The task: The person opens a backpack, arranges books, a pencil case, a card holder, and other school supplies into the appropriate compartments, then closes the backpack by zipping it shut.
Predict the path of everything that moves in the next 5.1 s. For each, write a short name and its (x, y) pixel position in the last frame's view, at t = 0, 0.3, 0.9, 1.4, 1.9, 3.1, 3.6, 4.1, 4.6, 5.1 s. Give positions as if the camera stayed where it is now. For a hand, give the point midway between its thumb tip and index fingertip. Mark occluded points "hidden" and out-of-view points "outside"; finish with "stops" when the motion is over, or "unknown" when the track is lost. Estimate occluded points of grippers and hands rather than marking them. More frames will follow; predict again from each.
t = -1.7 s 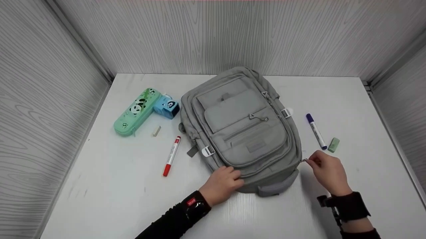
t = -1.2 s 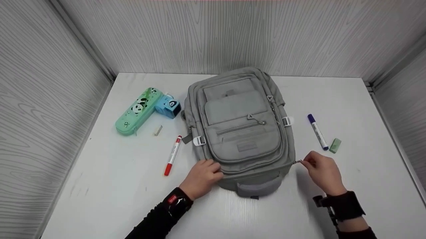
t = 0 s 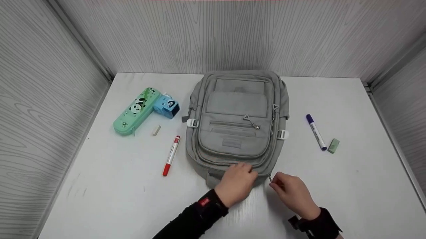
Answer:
gray backpack: (236, 127) (237, 128) (237, 127) (237, 127) (237, 128) (237, 128) (237, 127) (247, 125) (253, 126) (253, 126)
left hand: (249, 174) (258, 173) (259, 173) (252, 174) (250, 175) (248, 179) (220, 172) (200, 153) (230, 151) (268, 159)
right hand: (268, 182) (271, 180) (273, 165) (288, 151) (289, 126) (281, 114) (282, 132) (279, 155) (270, 164) (271, 167)

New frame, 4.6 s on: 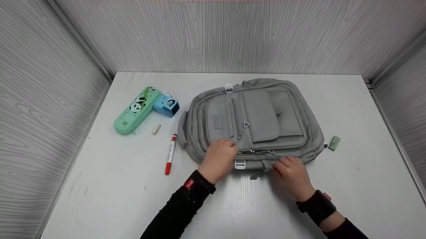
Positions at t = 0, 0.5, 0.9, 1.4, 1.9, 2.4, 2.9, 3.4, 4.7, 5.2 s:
gray backpack: (253, 124) (252, 124) (253, 124) (253, 124) (253, 124) (254, 124) (257, 125) (259, 125) stops
left hand: (230, 149) (268, 157) (269, 157) (269, 153) (245, 152) (217, 152) (206, 152) (200, 157) (232, 162) (217, 154)
right hand: (271, 163) (271, 166) (273, 166) (270, 165) (271, 164) (279, 161) (289, 158) (295, 152) (238, 161) (242, 162)

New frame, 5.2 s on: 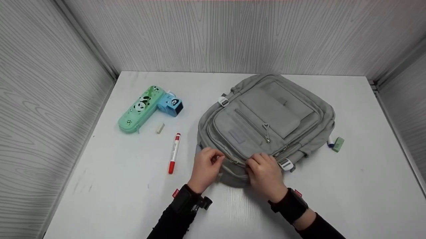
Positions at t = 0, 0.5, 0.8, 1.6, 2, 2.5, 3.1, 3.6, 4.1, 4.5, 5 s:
left hand: (221, 153) (202, 146) (199, 148) (223, 162) (240, 170) (242, 167) (228, 148) (222, 120) (215, 108) (212, 108) (172, 105)
right hand: (245, 162) (262, 166) (275, 165) (302, 152) (307, 151) (252, 162) (255, 161) (254, 163) (256, 163) (256, 163) (271, 165)

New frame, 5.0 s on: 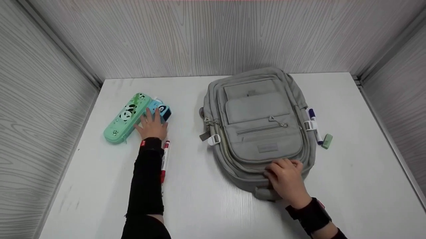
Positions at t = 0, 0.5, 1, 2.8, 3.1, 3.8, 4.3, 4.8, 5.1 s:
green panda pencil case: (127, 118) (127, 118) (127, 118) (127, 118) (127, 118) (127, 118) (131, 125) (132, 135) (173, 144)
blue panda pencil sharpener: (160, 110) (173, 117) (189, 131) hidden hidden hidden hidden hidden hidden
left hand: (160, 112) (171, 119) (183, 131) unknown
right hand: (262, 168) (267, 166) (278, 148) (286, 114) (287, 118) (288, 124) stops

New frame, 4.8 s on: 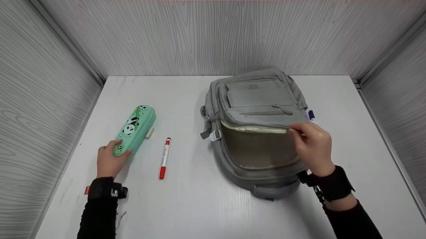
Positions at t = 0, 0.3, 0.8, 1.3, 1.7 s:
green panda pencil case: (134, 131) (174, 140) (229, 140) (254, 137) (251, 141)
left hand: (125, 143) (154, 153) (215, 150) (246, 133) (238, 142)

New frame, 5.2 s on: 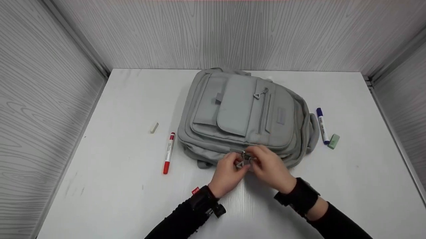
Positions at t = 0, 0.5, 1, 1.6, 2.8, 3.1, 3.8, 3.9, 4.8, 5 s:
left hand: (243, 162) (234, 154) (232, 147) (229, 148) (232, 148) (234, 148) (232, 147) (231, 146) (210, 136) (222, 142)
right hand: (249, 150) (243, 157) (245, 157) (256, 158) (266, 159) (257, 159) (278, 159) (291, 158) (306, 155) (303, 158)

